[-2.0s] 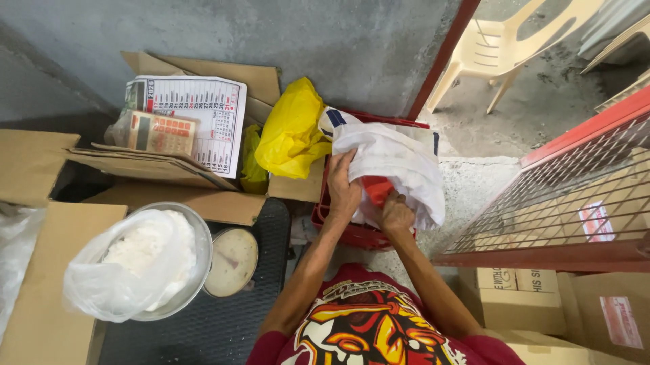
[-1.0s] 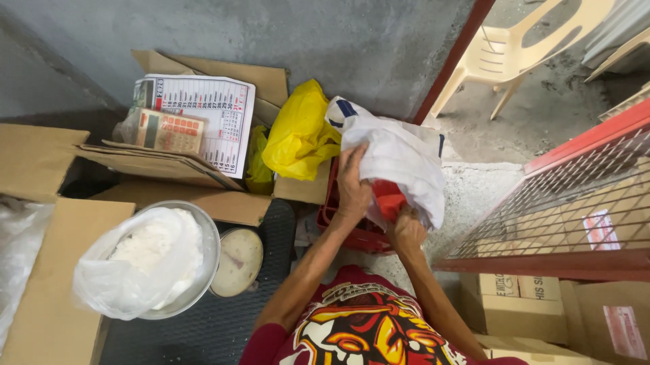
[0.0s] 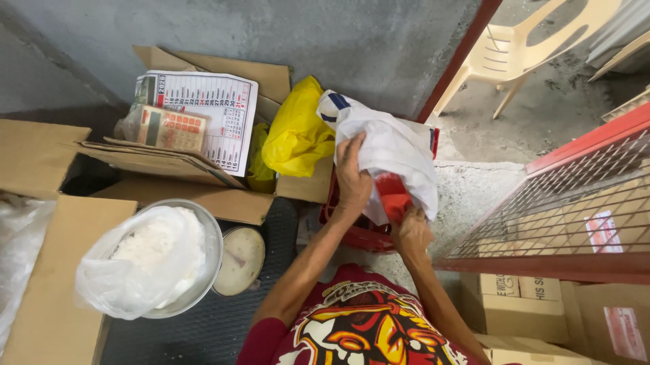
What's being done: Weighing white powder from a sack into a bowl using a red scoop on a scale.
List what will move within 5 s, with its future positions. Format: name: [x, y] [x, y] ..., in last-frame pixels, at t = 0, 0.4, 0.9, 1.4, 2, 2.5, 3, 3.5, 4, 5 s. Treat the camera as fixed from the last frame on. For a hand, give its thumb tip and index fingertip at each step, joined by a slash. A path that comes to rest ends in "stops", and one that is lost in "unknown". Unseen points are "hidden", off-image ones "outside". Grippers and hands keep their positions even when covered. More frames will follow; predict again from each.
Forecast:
red plastic scoop: [394, 199] [393, 201] [391, 203] [375, 216] [337, 230] [199, 252] [100, 264] [84, 261] [69, 304] [45, 297]
white woven sack: [388, 157] [413, 167] [397, 165] [388, 171] [366, 191] [332, 193] stops
clear bag of white powder: [144, 261] [144, 261] [144, 261] [144, 261] [144, 261] [144, 261] [159, 277] [166, 282] [163, 277] [157, 265]
left hand: [356, 167]/[361, 133] [429, 205]/[421, 170] [340, 145]/[337, 123] [346, 159]/[326, 134] [309, 167]/[294, 146] [115, 275]/[64, 266] [120, 305]/[123, 294] [115, 280]/[58, 289] [75, 284]/[52, 290] [6, 322]/[4, 315]
right hand: [390, 219]/[411, 208] [395, 206]/[412, 192] [392, 231]/[409, 218] [382, 246]/[395, 231] [360, 256]/[366, 236] [236, 249]/[232, 231] [100, 252]/[107, 257] [75, 296]/[72, 290] [3, 338]/outside [116, 211]/[120, 217]

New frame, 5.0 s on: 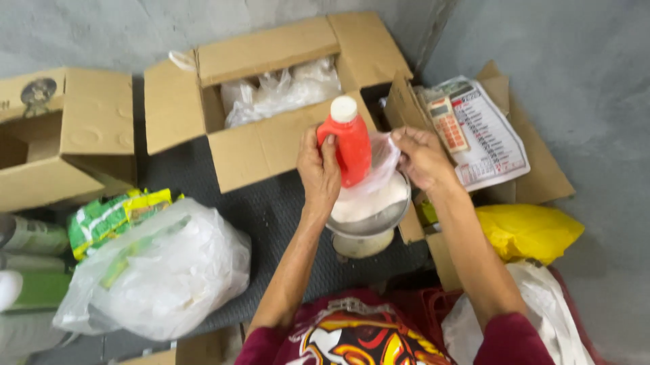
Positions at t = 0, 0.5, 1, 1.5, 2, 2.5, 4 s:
red plastic scoop: [348, 142] [347, 136] [336, 153] [329, 144] [320, 141] [309, 146] [412, 180]
clear bag of white powder: [368, 188] [359, 192] [353, 195] [351, 193] [357, 190] [357, 183] [358, 189]
left hand: [330, 132]/[330, 127] [329, 129]/[331, 132] [312, 140]/[316, 136] [302, 134]/[305, 130] [299, 138]/[290, 125] [276, 139]/[267, 126] [348, 185]/[348, 176]
right hand: [395, 141]/[391, 145] [379, 164]/[380, 153] [371, 156]/[370, 151] [369, 164]/[367, 159] [354, 179]/[352, 172] [391, 178]/[386, 172] [458, 178]/[425, 170]

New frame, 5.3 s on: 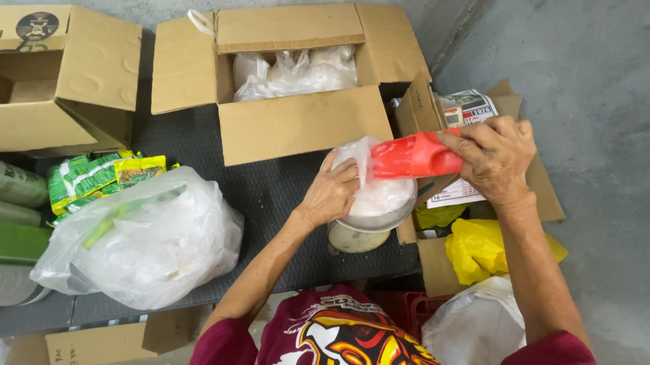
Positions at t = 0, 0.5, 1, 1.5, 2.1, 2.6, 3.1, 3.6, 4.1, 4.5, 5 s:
red plastic scoop: [425, 154] [423, 155] [421, 151] [427, 152] [419, 144] [412, 147] [434, 166] [424, 169] [414, 163] [404, 176] [415, 160]
left hand: [352, 192]/[357, 184] [355, 184]/[360, 180] [355, 179]/[359, 173] [351, 181]/[349, 166] [353, 167]/[370, 160] [361, 189]/[374, 180] [352, 182]/[360, 159] [356, 171]/[350, 151] [350, 165]/[354, 153] [386, 164]/[384, 159] [375, 165]/[370, 161]
right hand: [464, 141]/[440, 136] [455, 145]/[437, 135] [459, 140]/[438, 135] [455, 144]/[436, 138] [440, 132]/[433, 123] [439, 124]/[426, 123] [473, 161]/[460, 158] [458, 162]/[444, 155] [460, 151]/[441, 145] [434, 152]/[417, 148] [452, 138]/[436, 143]

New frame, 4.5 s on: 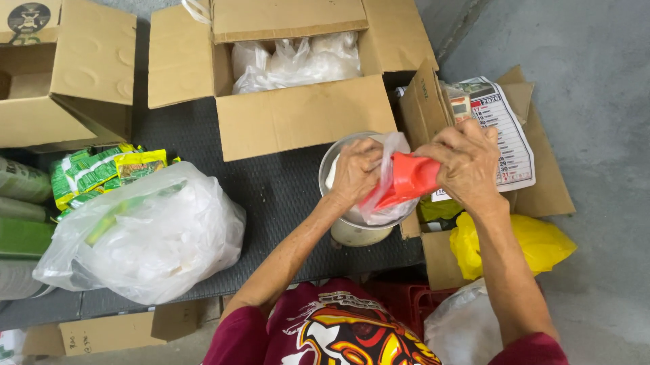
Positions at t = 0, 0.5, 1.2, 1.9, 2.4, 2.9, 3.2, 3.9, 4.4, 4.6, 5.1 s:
red plastic scoop: [406, 177] [418, 161] [435, 164] [429, 158] [429, 157] [434, 160] [440, 160] [435, 193] [446, 262] [455, 309] outside
white woven sack: [469, 326] [469, 326] [469, 326] [469, 326] [469, 326] [469, 326] [469, 326] [469, 326] [469, 326] [469, 326] outside
clear bag of white powder: [380, 185] [379, 187] [381, 187] [380, 192] [382, 192] [382, 187] [377, 185] [369, 183] [366, 170] stops
left hand: [388, 163]/[387, 158] [377, 163]/[372, 160] [363, 167]/[364, 170] [387, 178]/[383, 167] [371, 170]/[361, 169] [357, 171]/[352, 172] [357, 176]/[348, 160] [362, 175]/[355, 127] [400, 223]/[427, 202] [448, 271]/[459, 265] [495, 319]/[515, 287]
right hand: [439, 153]/[420, 148] [457, 138]/[440, 143] [464, 163]/[453, 160] [435, 161]/[431, 163] [454, 149]/[446, 147] [453, 147]/[446, 147] [458, 151]/[450, 154] [478, 203]/[470, 192] [454, 303]/[457, 292] [446, 342]/[455, 340] outside

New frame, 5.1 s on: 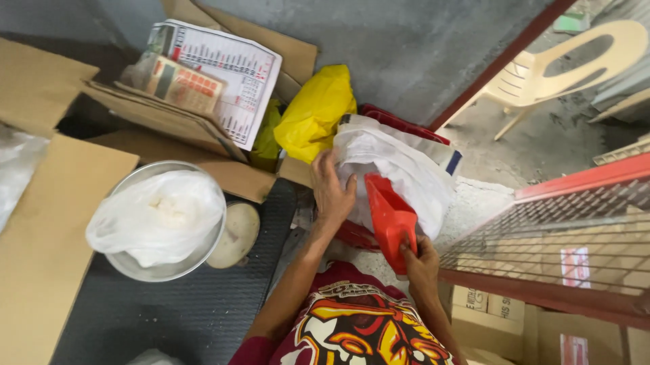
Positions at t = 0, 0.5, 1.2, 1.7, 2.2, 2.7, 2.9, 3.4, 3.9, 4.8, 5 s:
red plastic scoop: [391, 221] [424, 184] [391, 176] hidden hidden hidden hidden hidden hidden hidden hidden
white woven sack: [396, 172] [402, 166] [382, 152] [379, 156] [373, 155] [380, 157] [379, 158] [385, 160] [372, 164] [314, 280] [314, 280]
left hand: [353, 174]/[333, 146] [358, 187]/[361, 151] [351, 188]/[346, 154] [339, 199]/[339, 163] [334, 205]/[345, 176] [339, 207]/[349, 185] [339, 208]/[348, 188] [351, 207]/[347, 186] [345, 209]/[330, 184] [268, 246]/[259, 225] [159, 297]/[111, 285]
right hand: [402, 246]/[406, 242] [432, 195]/[439, 193] [381, 182]/[387, 187] [368, 171]/[370, 165] [418, 190]/[416, 162] [421, 191]/[414, 176] [420, 192]/[412, 178] [409, 182]/[407, 167] [361, 185]/[379, 147] [276, 186]/[269, 170] [183, 206]/[177, 173]

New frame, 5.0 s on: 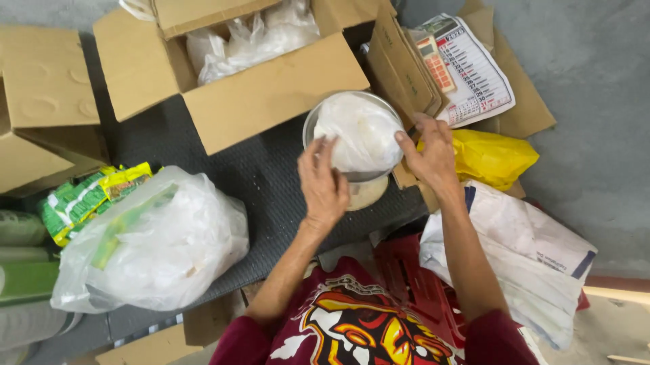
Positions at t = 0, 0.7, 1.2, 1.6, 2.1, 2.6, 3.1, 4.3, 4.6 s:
clear bag of white powder: [357, 134] [362, 129] [357, 119] [369, 121] [336, 130] [355, 120] [366, 123] [382, 123] [377, 117]
left hand: [338, 174]/[338, 139] [338, 128]/[346, 112] [343, 73]/[348, 64] [361, 68]/[363, 62] [316, 168]/[273, 102] [368, 95]/[362, 80] [359, 150]/[329, 105] [350, 160]/[345, 129] [388, 162]/[352, 102]
right hand: [401, 137]/[417, 114] [391, 102]/[397, 89] [383, 87]/[382, 76] [405, 87]/[402, 72] [394, 168]/[397, 97] [347, 130]/[345, 113] [379, 82]/[374, 84] [390, 90]/[391, 88] [370, 92]/[376, 70]

